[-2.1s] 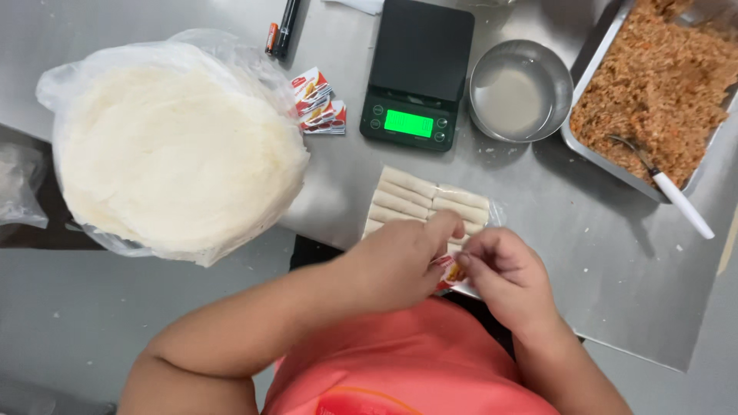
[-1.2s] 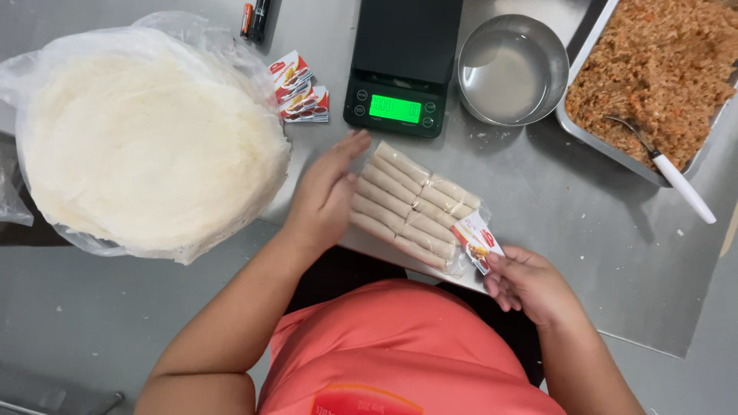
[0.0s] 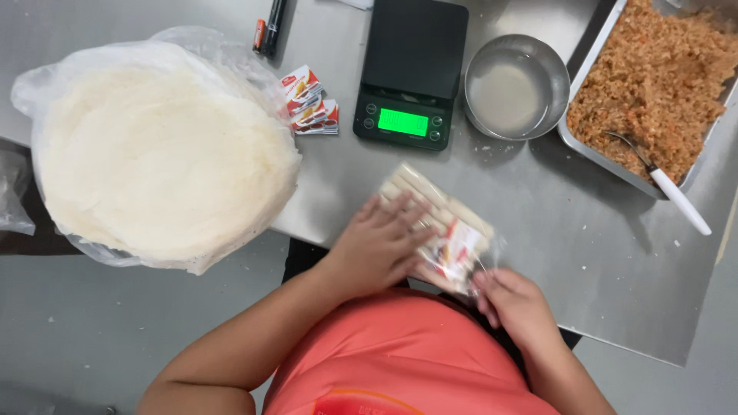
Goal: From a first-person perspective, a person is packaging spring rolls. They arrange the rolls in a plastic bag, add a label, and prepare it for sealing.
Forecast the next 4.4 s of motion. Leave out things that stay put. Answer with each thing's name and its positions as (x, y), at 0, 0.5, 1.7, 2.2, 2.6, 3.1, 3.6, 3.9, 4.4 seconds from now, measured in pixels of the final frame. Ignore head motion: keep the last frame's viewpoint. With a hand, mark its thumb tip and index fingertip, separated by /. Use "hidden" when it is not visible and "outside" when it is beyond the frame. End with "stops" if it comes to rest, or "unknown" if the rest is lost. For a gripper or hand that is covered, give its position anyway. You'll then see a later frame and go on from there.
clear bag of spring rolls: (436, 231) (490, 280) (613, 298) (572, 286) (569, 126) outside outside stops
red and white product label: (454, 250) (515, 293) (616, 303) (581, 282) (585, 125) outside outside stops
metal tray of filling: (655, 86) (655, 86) (655, 86) (655, 86) (655, 86) (655, 86) (655, 86) (657, 112) (652, 128)
left hand: (421, 261)/(436, 231) (407, 246)/(413, 232) (400, 235)/(405, 234) (400, 238)/(404, 235) (408, 249)/(408, 236) (402, 244)/(406, 237) (404, 244)/(406, 237) (401, 240)/(406, 240) (422, 226)/(433, 217)
right hand: (479, 274)/(477, 294) (550, 325)/(545, 313) (690, 344)/(668, 363) (656, 293)/(652, 315) unknown

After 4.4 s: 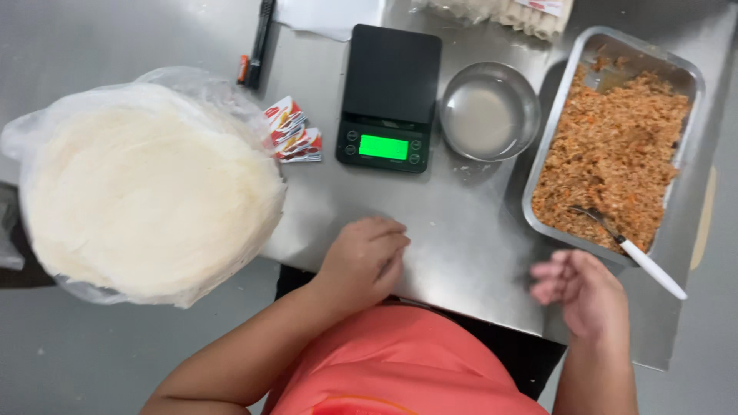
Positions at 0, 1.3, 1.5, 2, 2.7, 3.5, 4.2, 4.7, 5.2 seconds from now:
white-handled fork: (627, 248) (687, 168) (648, 208) (655, 216) (657, 259) (620, 231) (638, 248) stops
thin spring roll wrapper: hidden hidden hidden hidden hidden hidden (361, 238) (461, 251) (421, 251)
small bunch of round wrappers: hidden hidden hidden hidden hidden (162, 193) (358, 230) (460, 246) (272, 173)
left hand: (399, 251)/(410, 243) (523, 228)/(518, 224) (524, 228)/(517, 224) (524, 228)/(516, 225) (526, 227)/(517, 225) (270, 258)/(253, 213) (382, 302)/(389, 274) (427, 234)/(411, 225) (217, 205)/(221, 200)
right hand: (586, 255)/(569, 259) (685, 179)/(688, 187) (649, 218)/(649, 219) (654, 223)/(656, 248) (653, 265)/(654, 263) (625, 249)/(627, 252) (555, 274)/(540, 271) (464, 291)/(473, 251) (488, 277)/(491, 272)

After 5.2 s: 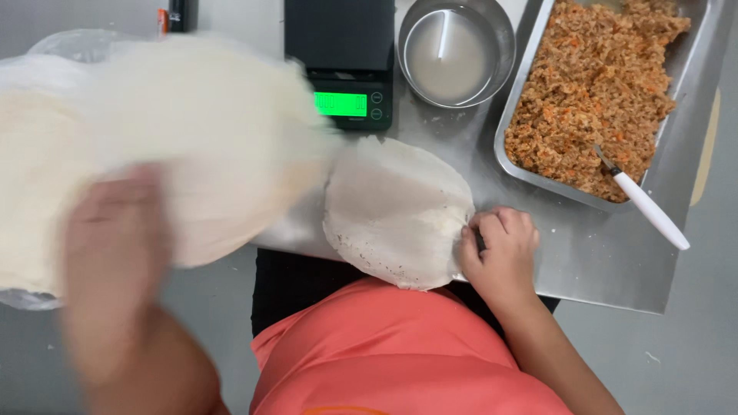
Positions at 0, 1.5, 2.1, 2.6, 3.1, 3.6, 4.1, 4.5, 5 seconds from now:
white-handled fork: (630, 188) (627, 183) (646, 211) (583, 208) (619, 202) (616, 202) (628, 182) (592, 198) (590, 190)
thin spring roll wrapper: (398, 213) (445, 196) (432, 188) stops
left hand: (145, 188)/(152, 181) (414, 182)/(416, 146) (471, 192)/(484, 181) (492, 159)/(493, 158) (493, 159)/(494, 159) (494, 160)/(494, 164) stops
right hand: (468, 233)/(471, 228) (608, 203)/(616, 192) (657, 228)/(660, 239) (593, 219)/(595, 206) (623, 214)/(619, 206) (628, 221)/(625, 206) (629, 194)/(626, 211) (600, 213)/(600, 203) (593, 195)/(600, 199)

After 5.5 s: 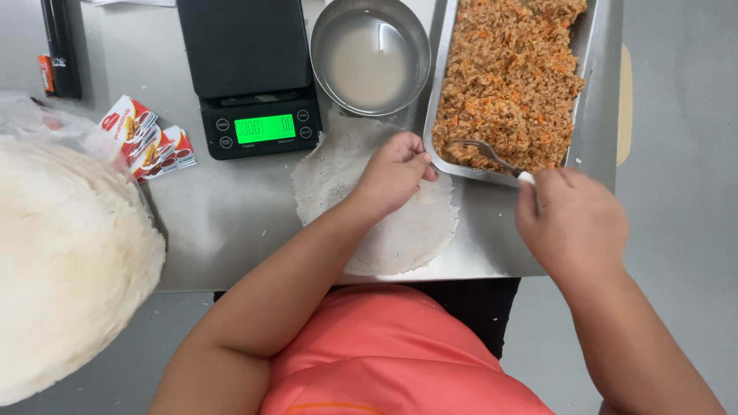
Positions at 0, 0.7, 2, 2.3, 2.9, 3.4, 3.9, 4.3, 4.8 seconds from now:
white-handled fork: (525, 178) (461, 239) (469, 246) (522, 221) (513, 193) stops
left hand: (428, 156)/(427, 160) (370, 306)/(377, 285) (372, 295)/(377, 287) (369, 291)/(372, 280) (368, 283)/(364, 278) (393, 291)/(390, 271) (392, 240)/(393, 225) (366, 250)/(365, 234) (341, 248)/(343, 226)
right hand: (530, 187)/(551, 212) (456, 246)/(462, 245) (460, 251)/(464, 251) (516, 229)/(519, 233) (428, 204)/(409, 172) (409, 228)/(403, 218) (412, 231)/(406, 201) (397, 253)/(396, 236) (404, 240)/(396, 223)

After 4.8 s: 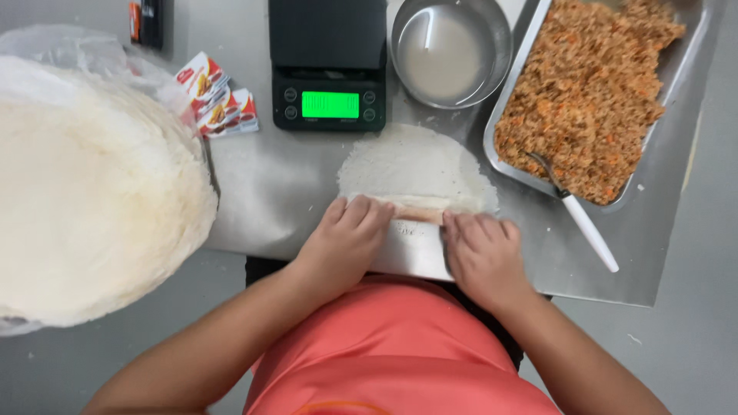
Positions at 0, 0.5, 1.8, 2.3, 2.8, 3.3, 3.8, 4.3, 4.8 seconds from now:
thin spring roll wrapper: (417, 184) (396, 204) (390, 194) (381, 190) (383, 209) (389, 213) (404, 203) (411, 188) (414, 191)
left hand: (382, 234)/(388, 212) (365, 249)/(370, 239) (395, 262)/(405, 250) (396, 259)/(405, 246) (399, 261)/(405, 244) (403, 266)/(405, 243) (395, 231)/(395, 224) (397, 204)/(395, 202) (401, 212)/(401, 192)
right hand: (446, 236)/(442, 218) (401, 262)/(394, 227) (423, 157)/(444, 93) (403, 248)/(406, 158) (403, 266)/(381, 180) (403, 263)/(388, 176) (420, 231)/(425, 231) (425, 202)/(430, 204) (417, 219)/(427, 209)

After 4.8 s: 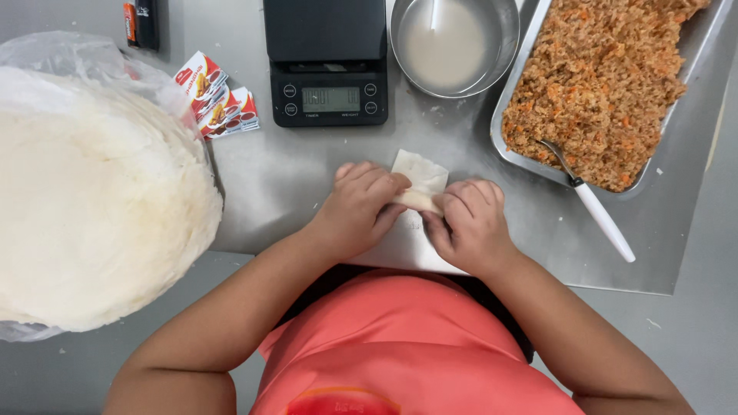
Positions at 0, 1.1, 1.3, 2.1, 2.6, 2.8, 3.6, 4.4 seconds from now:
metal tray of filling: (600, 81) (600, 81) (600, 81) (615, 52) (621, 49) (615, 72) stops
thin spring roll wrapper: (419, 188) (427, 186) (403, 154) (304, 18) stops
thin spring roll wrapper: hidden hidden hidden hidden hidden hidden (455, 212) (448, 179)
round metal bowl: (454, 37) (454, 37) (454, 37) (454, 37) (478, 15) (481, 31) stops
left hand: (407, 207)/(406, 186) (414, 198)/(420, 187) (415, 205)/(421, 194) (391, 61)/(374, 44) (444, 86)/(403, 27) (301, 201)/(290, 138) (413, 248)/(424, 220) (393, 229)/(397, 227)
right hand: (424, 213)/(434, 203) (444, 194)/(437, 168) (433, 208)/(427, 184) (571, 186)/(566, 192) (596, 183)/(569, 185) (567, 244)/(558, 217) (563, 241)/(557, 232) (403, 256)/(413, 233)

